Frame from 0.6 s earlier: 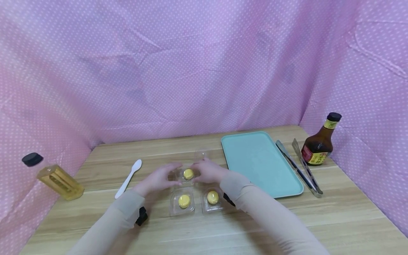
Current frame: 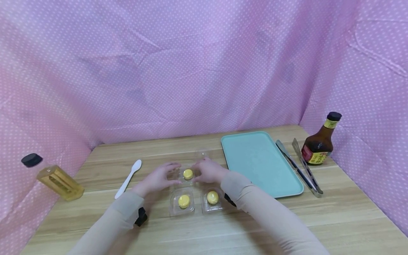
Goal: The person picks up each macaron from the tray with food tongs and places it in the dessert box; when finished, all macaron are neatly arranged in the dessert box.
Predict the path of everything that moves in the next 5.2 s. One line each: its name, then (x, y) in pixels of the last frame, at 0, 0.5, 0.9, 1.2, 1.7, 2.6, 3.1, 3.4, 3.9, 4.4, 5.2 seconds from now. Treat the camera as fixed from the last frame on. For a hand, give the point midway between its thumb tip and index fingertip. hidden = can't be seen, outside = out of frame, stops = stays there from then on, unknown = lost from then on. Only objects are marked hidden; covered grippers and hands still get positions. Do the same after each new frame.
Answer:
left hand: (179, 175) (175, 176) (176, 176) (176, 176) (177, 174) (178, 159) (192, 150) (198, 151) (204, 156) (203, 159) (199, 155)
right hand: (189, 176) (187, 175) (188, 176) (188, 176) (188, 177) (203, 177) (214, 183) (218, 186) (218, 187) (217, 188) (218, 184)

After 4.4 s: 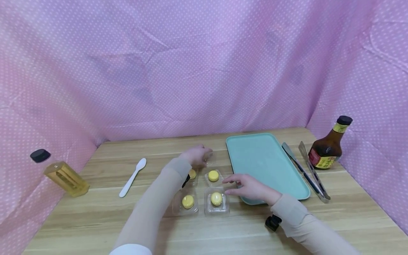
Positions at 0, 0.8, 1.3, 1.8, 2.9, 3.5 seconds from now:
clear plastic dessert box lid: (208, 157) (206, 154) (209, 154) (214, 164) (213, 171) (214, 172)
left hand: (208, 159) (204, 155) (210, 155) (214, 165) (209, 174) (208, 174)
right hand: (222, 189) (223, 186) (224, 169) (223, 167) (219, 171) (219, 170)

